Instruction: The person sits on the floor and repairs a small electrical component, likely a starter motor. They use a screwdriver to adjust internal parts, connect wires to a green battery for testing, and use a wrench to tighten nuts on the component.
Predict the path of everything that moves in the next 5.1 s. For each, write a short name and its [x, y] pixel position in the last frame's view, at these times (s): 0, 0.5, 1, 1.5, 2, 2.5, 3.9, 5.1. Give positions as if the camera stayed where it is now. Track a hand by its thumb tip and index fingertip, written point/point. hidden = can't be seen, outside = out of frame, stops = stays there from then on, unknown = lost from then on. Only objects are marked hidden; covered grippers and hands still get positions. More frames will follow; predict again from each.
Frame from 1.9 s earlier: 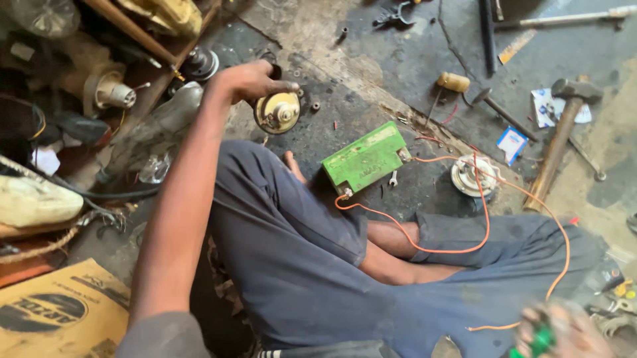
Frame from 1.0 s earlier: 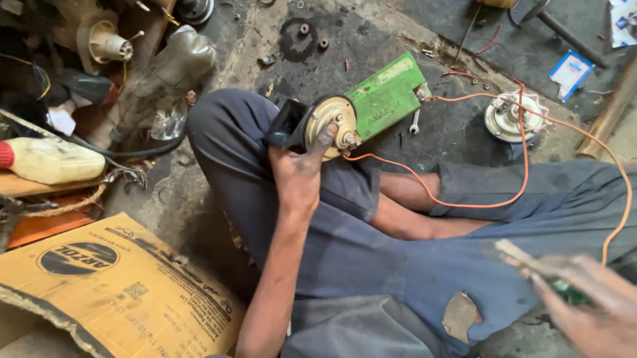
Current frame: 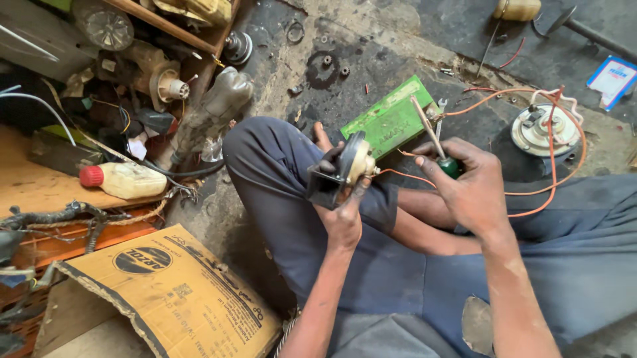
brass and black electric horn: [343, 169] [347, 172] [346, 171] [346, 172] [346, 172] [293, 39] [281, 83] [281, 83]
green-handled screwdriver: [439, 149] [410, 151] [414, 148] [410, 150] [426, 153] hidden [596, 176] [574, 117]
orange test wire: [516, 215] [516, 215] [516, 215] [516, 215] [516, 215] [516, 215] [484, 238] [325, 241]
pale orange test wire: [580, 134] [576, 139] [574, 138] [567, 141] [566, 142] [601, 220] [581, 239] [581, 239]
left hand: [371, 177]/[340, 166] [375, 181]/[342, 167] [375, 180]/[342, 169] [372, 180]/[342, 169] [375, 180]/[341, 168] [310, 59]/[283, 39] [484, 241]/[494, 230] [398, 152]/[401, 75]
right hand: [419, 164]/[422, 152] [397, 159]/[397, 144] [400, 157]/[399, 143] [397, 160]/[396, 144] [408, 158]/[410, 147] [558, 283]/[557, 277] [576, 178]/[592, 167] [549, 149]/[570, 123]

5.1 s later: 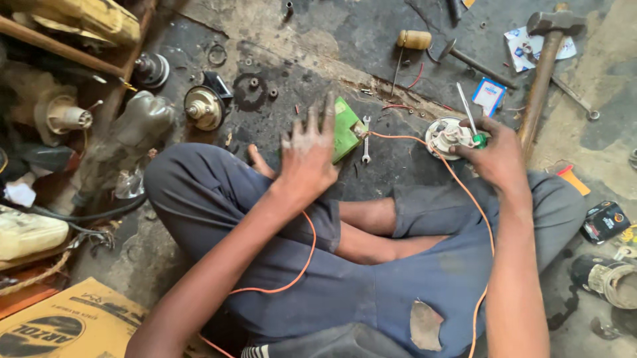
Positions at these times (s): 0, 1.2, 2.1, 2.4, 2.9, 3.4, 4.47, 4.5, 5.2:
brass and black electric horn: [206, 103] [212, 108] [276, 43] [300, 55] [285, 74] [275, 66] [308, 48] [307, 47] [307, 43]
green-handled screwdriver: [474, 126] [476, 108] [450, 106] stops
left hand: [334, 165]/[328, 93] [224, 117]/[202, 96] [261, 16]/[297, 26] [285, 24]/[318, 35] [285, 30]/[347, 48] [256, 34]/[322, 36] [302, 22]/[325, 15] [302, 21]/[325, 14] [284, 23]/[305, 8]
right hand: [455, 151]/[466, 128] [494, 127]/[491, 104] [374, 91]/[375, 87] [374, 91]/[376, 84] [384, 78]/[382, 59] [454, 105]/[450, 96] [476, 178]/[478, 175] [476, 177]/[478, 176] [456, 173]/[469, 168]

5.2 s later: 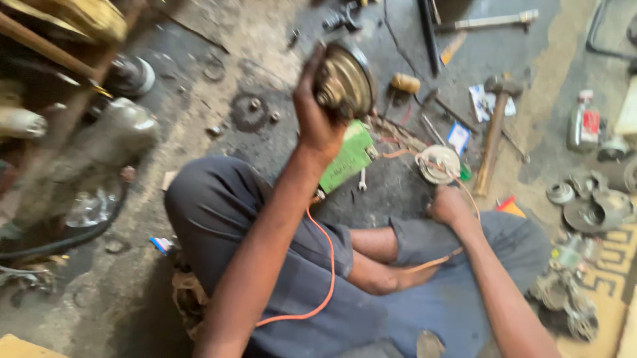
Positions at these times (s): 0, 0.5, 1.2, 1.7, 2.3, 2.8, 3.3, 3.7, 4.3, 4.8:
brass and black electric horn: [344, 82] [362, 120] [377, 141] [380, 125] [370, 130] [394, 227] [362, 152] [349, 126] [384, 155] [390, 174]
left hand: [312, 57]/[332, 47] [349, 84]/[389, 104] [369, 101]/[415, 115] [377, 102]/[387, 90] [372, 109]/[368, 106] [403, 217]/[411, 180] [348, 121]/[356, 125] [321, 101]/[337, 104] [377, 122]/[375, 126] [394, 142]/[395, 134]
right hand: [424, 200]/[433, 196] [440, 158]/[437, 149] [416, 164]/[420, 148] [420, 142]/[421, 134] [400, 152]/[404, 133] [417, 217]/[407, 201] [412, 113]/[405, 103] [395, 140]/[402, 135] [439, 130]/[433, 118] [422, 165]/[407, 147]

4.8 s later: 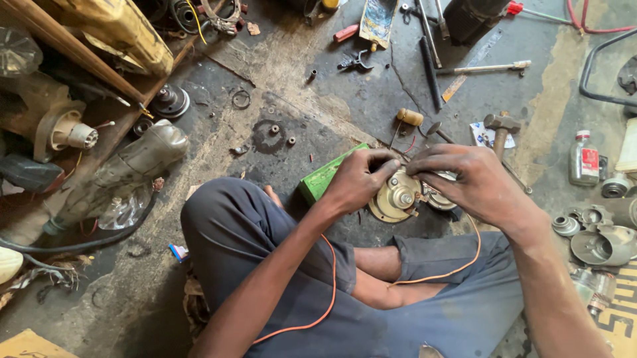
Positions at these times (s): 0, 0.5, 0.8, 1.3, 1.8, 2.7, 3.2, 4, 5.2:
brass and black electric horn: [395, 195] [396, 201] [396, 205] [398, 213] [398, 219] [394, 215] [373, 156] [370, 131] [389, 148]
left hand: [399, 165]/[400, 160] [401, 171]/[403, 167] [401, 176]/[403, 174] [406, 183]/[410, 185] [407, 188]/[417, 187] [401, 182]/[406, 189] [354, 126]/[365, 134] [354, 122]/[360, 114] [375, 132]/[400, 139]
right hand: [423, 185]/[409, 168] [429, 186]/[420, 171] [433, 200]/[419, 176] [439, 209]/[419, 189] [437, 209]/[422, 191] [439, 195]/[422, 171] [435, 158]/[429, 151] [377, 156]/[372, 146] [407, 166]/[408, 158]

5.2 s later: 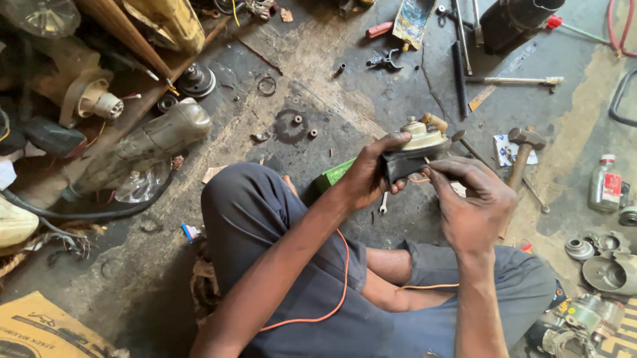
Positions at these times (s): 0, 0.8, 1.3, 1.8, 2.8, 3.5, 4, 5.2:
brass and black electric horn: [415, 151] [423, 155] [434, 151] [432, 161] [435, 173] [431, 186] [423, 189] [407, 169]
left hand: [404, 134]/[427, 143] [424, 157]/[429, 152] [443, 185]/[421, 126] [440, 193]/[422, 133] [444, 205]/[431, 147] [430, 222]/[437, 183] [423, 229]/[435, 188] [411, 200]/[421, 177]
right hand: [433, 171]/[436, 163] [446, 175]/[452, 171] [458, 196]/[458, 182] [461, 193]/[458, 187] [459, 207]/[459, 196] [456, 208]/[447, 201] [453, 211]/[451, 197] [487, 202]/[491, 192]

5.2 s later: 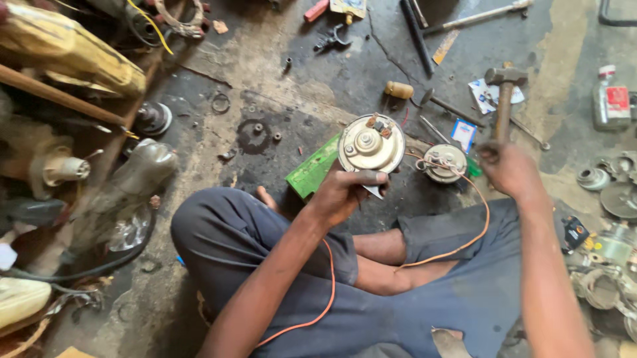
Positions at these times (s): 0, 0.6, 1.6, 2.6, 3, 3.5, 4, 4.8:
brass and black electric horn: [371, 146] [362, 141] [368, 141] [383, 142] [389, 140] [394, 146] [389, 151] [390, 153]
green-handled screwdriver: [458, 153] [496, 143] [391, 215] [399, 230] [408, 230] [410, 235] [412, 233] [401, 234]
left hand: [382, 177]/[389, 150] [347, 141]/[370, 128] [345, 133]/[375, 129] [373, 148]/[379, 121] [384, 156]/[385, 116] [383, 159]/[391, 123] [383, 160]/[399, 146] [380, 161]/[403, 139]
right hand: [479, 152]/[481, 141] [512, 155]/[519, 148] [435, 226]/[441, 208] [447, 226]/[436, 224] [460, 225]/[442, 224] [460, 231]/[450, 224] [461, 231]/[442, 234] [453, 230]/[440, 222]

